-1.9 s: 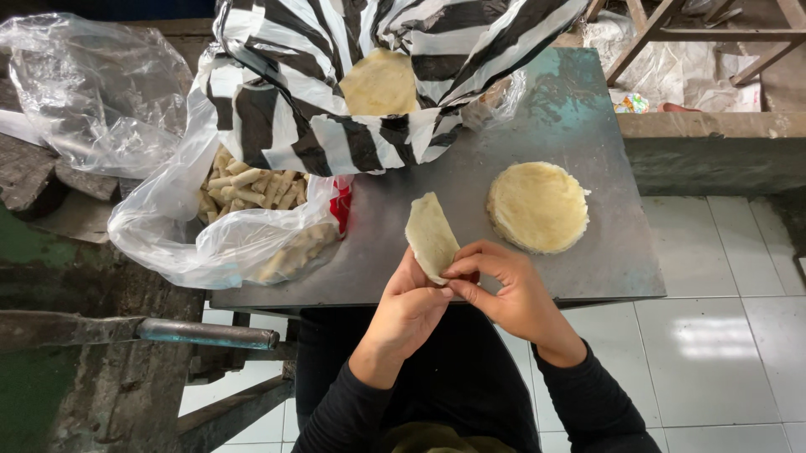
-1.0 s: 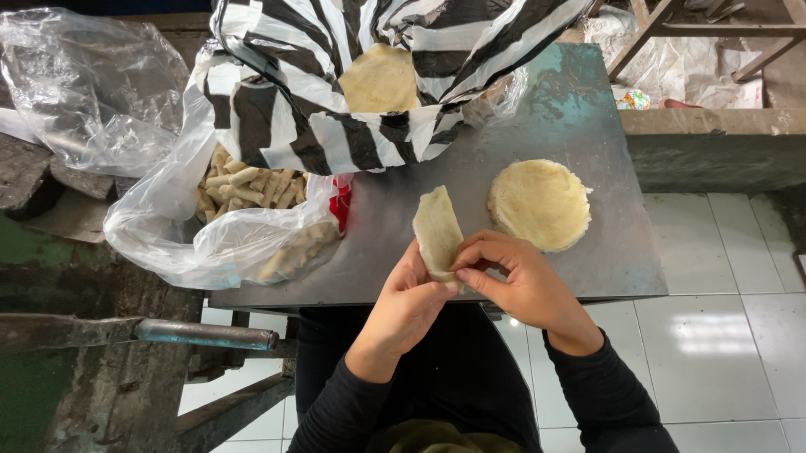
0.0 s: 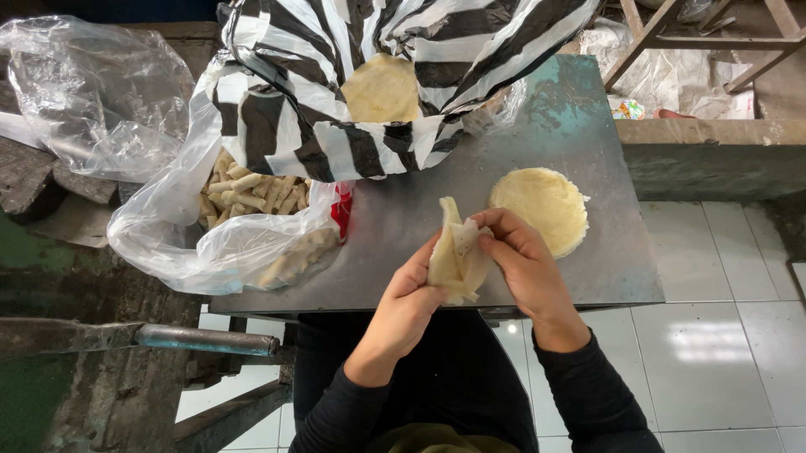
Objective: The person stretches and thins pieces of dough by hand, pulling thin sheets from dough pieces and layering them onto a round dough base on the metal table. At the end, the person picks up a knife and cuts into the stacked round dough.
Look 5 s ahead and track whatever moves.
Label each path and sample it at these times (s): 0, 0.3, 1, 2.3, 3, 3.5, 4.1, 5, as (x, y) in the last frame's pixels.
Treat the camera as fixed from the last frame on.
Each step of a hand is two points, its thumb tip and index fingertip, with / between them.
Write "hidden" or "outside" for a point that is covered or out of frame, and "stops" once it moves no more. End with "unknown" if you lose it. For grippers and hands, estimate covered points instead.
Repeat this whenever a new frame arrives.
thin bunch of dough sheets: (456, 254) (446, 241) (450, 242) (462, 265) (454, 262) (446, 277) (441, 252) (390, 251)
left hand: (446, 295)/(454, 229) (444, 264)/(446, 226) (445, 272)/(448, 219) (457, 295)/(454, 237) (449, 265)/(448, 221) (442, 252)/(444, 237) (429, 266)/(434, 247) (346, 243)/(357, 221)
right hand: (481, 237)/(471, 223) (451, 248)/(459, 233) (438, 268)/(455, 243) (479, 242)/(473, 222) (467, 243)/(462, 237) (441, 266)/(456, 247) (474, 255)/(467, 232) (591, 173)/(577, 179)

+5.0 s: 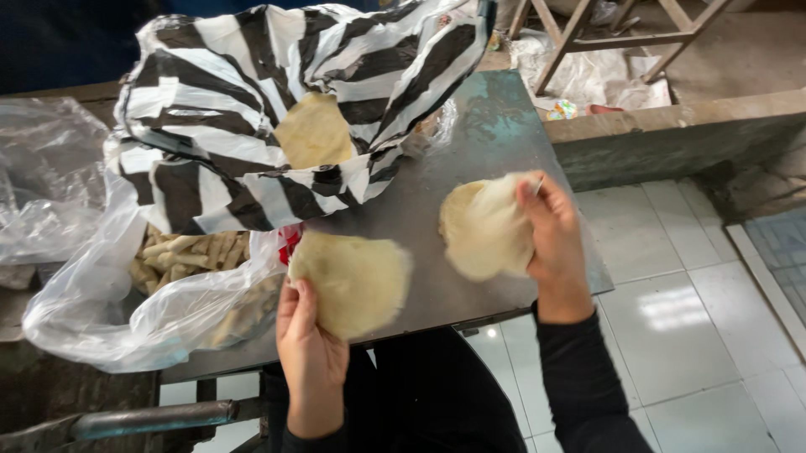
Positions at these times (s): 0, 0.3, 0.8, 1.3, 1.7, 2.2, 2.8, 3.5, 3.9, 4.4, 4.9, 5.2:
thin bunch of dough sheets: (350, 283) (351, 278) (325, 265) (325, 265) (325, 265) (325, 265) (332, 275) (390, 280) (400, 300) (385, 295) (317, 290) (317, 290)
thin round dough sheet: (491, 226) (527, 207) (534, 207) (518, 171) (488, 222) stops
thin round dough sheet: hidden hidden hidden hidden hidden hidden hidden hidden hidden (432, 286) (496, 274) (518, 176)
left hand: (301, 285)/(310, 259) (365, 268)/(320, 236) (525, 191)/(516, 176) (488, 179)/(486, 174) (447, 225)/(455, 229) (444, 227)/(450, 225) (300, 328)/(295, 325) (399, 298)/(393, 283) (366, 278)/(380, 265) (373, 284)/(366, 280) (471, 267)/(460, 220) (491, 173)/(497, 163)
right hand: (524, 182)/(514, 189) (537, 170)/(529, 178) (536, 227)/(540, 193) (543, 195)/(540, 181) (515, 251)/(500, 240) (495, 262)/(494, 252) (359, 330)/(354, 311) (410, 282)/(401, 268) (435, 260)/(426, 252) (439, 257)/(436, 259) (512, 233)/(501, 238) (540, 179)/(540, 169)

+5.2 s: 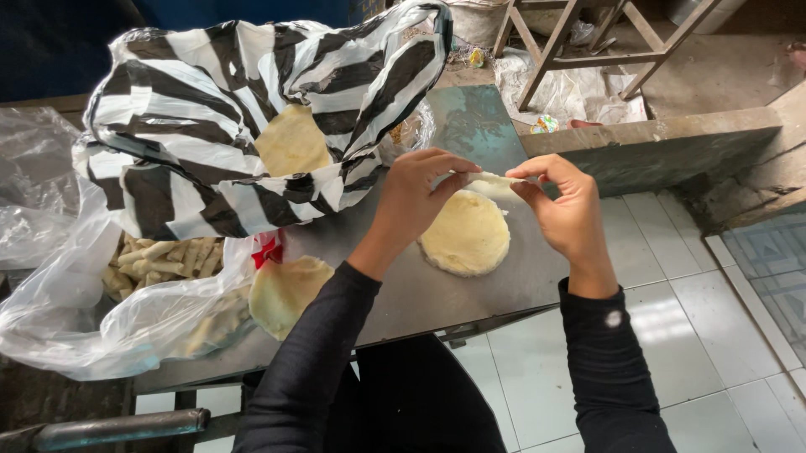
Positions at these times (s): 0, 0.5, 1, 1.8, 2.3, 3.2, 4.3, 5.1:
thin bunch of dough sheets: (290, 294) (290, 294) (305, 294) (327, 295) (346, 323) (363, 319) (374, 323) (383, 338)
thin round dough sheet: (491, 185) (464, 227) stops
left hand: (466, 183)/(471, 173) (436, 252)/(443, 257) (323, 278)/(304, 262) (345, 324)/(340, 301) (328, 295)/(319, 276) (379, 351)/(370, 334) (357, 323)/(362, 318) (375, 318)/(375, 306)
right hand: (513, 188)/(513, 178) (496, 262)/(479, 256) (492, 275)/(472, 256) (363, 302)/(355, 300) (357, 300)/(356, 277) (393, 330)/(389, 325) (417, 314)/(407, 312) (406, 301)/(402, 299)

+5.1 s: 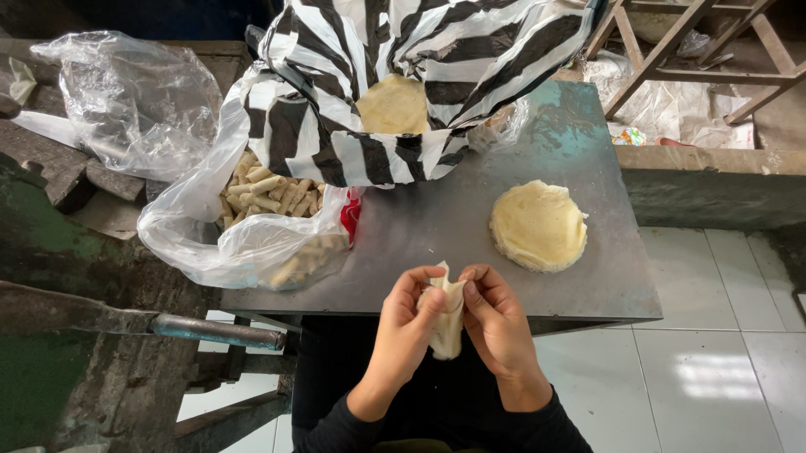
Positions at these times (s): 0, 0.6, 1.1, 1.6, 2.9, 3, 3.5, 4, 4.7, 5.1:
thin bunch of dough sheets: (445, 312) (446, 287) (453, 297) (452, 295) (397, 235) (397, 235) (397, 235) (407, 244) (566, 213) (536, 223)
thin round dough sheet: hidden hidden hidden hidden (581, 193) (589, 167) (539, 224) (539, 223) hidden hidden
left hand: (439, 292)/(440, 281) (411, 277)/(419, 274) (442, 287)/(442, 281) (447, 282)/(442, 265) (557, 190)/(553, 171) (548, 187)/(552, 176) (497, 235)/(507, 238) (413, 220)/(416, 212) (543, 186)/(533, 177) (512, 198)/(505, 195)
right hand: (471, 283)/(467, 280) (491, 277)/(489, 273) (461, 277)/(464, 272) (486, 283)/(474, 267) (613, 193)/(620, 188) (615, 193)/(615, 184) (569, 262)/(552, 251) (489, 256)/(497, 230) (596, 196)/(594, 197) (555, 209)/(563, 207)

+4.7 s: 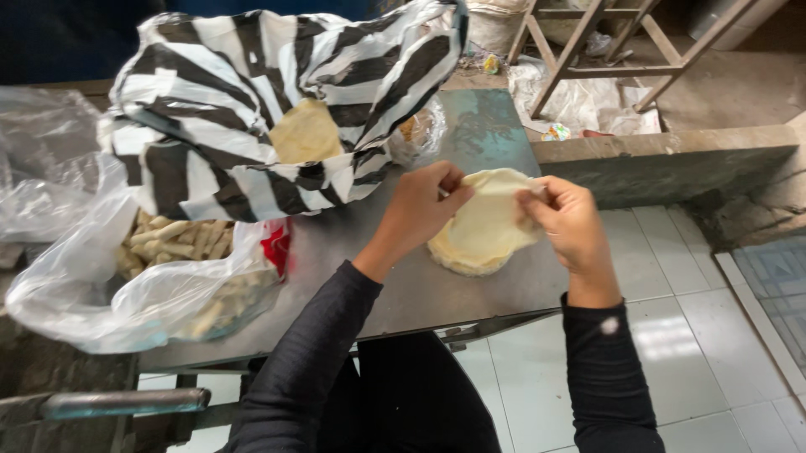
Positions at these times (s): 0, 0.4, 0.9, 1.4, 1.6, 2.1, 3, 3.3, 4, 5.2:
black-and-white striped plastic bag: (277, 113) (277, 113) (277, 113) (285, 118) (296, 129) (299, 126) (273, 94) (243, 103) (275, 127) (274, 131)
thin bunch of dough sheets: (489, 216) (469, 229) stops
thick stack of round dough sheets: (306, 133) (306, 133) (306, 133) (306, 133) (306, 133) (311, 155) (302, 126) outside (492, 174) (374, 240)
left hand: (468, 192)/(458, 185) (446, 206)/(439, 203) (465, 237)/(458, 208) (309, 206)/(305, 181) (291, 233)/(293, 219) (302, 241)/(305, 223) (301, 237)/(305, 211) (437, 252)/(449, 235) (317, 89)/(281, 62) (393, 275)/(401, 243)
right hand: (519, 196)/(517, 196) (487, 211)/(494, 208) (498, 187)/(510, 163) (333, 150)/(314, 138) (352, 161)/(334, 160) (302, 165)/(307, 145) (306, 119)/(307, 91) outside (511, 156)/(512, 134) (402, 258)/(399, 246)

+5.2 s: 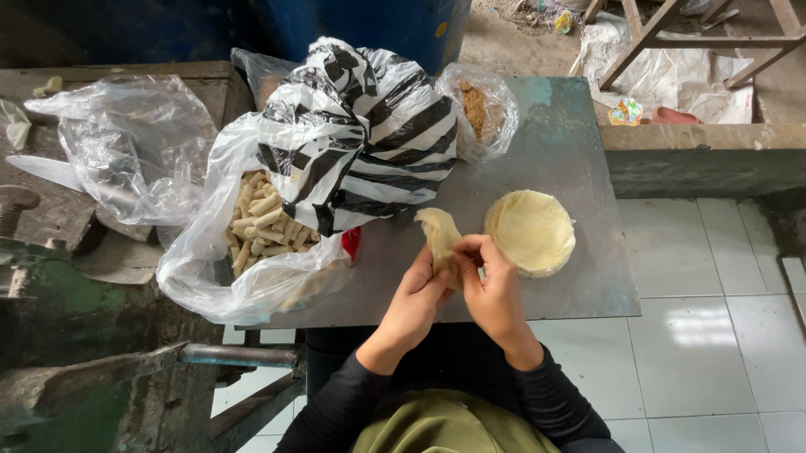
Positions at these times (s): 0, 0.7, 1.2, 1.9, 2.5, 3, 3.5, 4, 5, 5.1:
thick stack of round dough sheets: (441, 245) (437, 253) (436, 254) (439, 268) (451, 276) (431, 270) (433, 266) (445, 260) stops
thin round dough sheet: hidden hidden hidden hidden (468, 256) (586, 210) (529, 227) stops
left hand: (450, 271)/(459, 240) (436, 272)/(433, 235) (439, 258)/(441, 241) (445, 268)/(442, 243) (429, 264)/(448, 254) (380, 262)/(408, 247) (382, 264)/(405, 250) (397, 259)/(418, 246) (448, 279)/(447, 240) (442, 270)/(446, 249)
right hand: (459, 255)/(458, 243) (445, 257)/(449, 242) (448, 261)/(443, 257) (446, 258)/(446, 249) (464, 239)/(460, 243) (600, 173)/(591, 176) (513, 250)/(510, 235) (501, 277)/(506, 242) (473, 249)/(457, 246) (463, 264)/(453, 250)

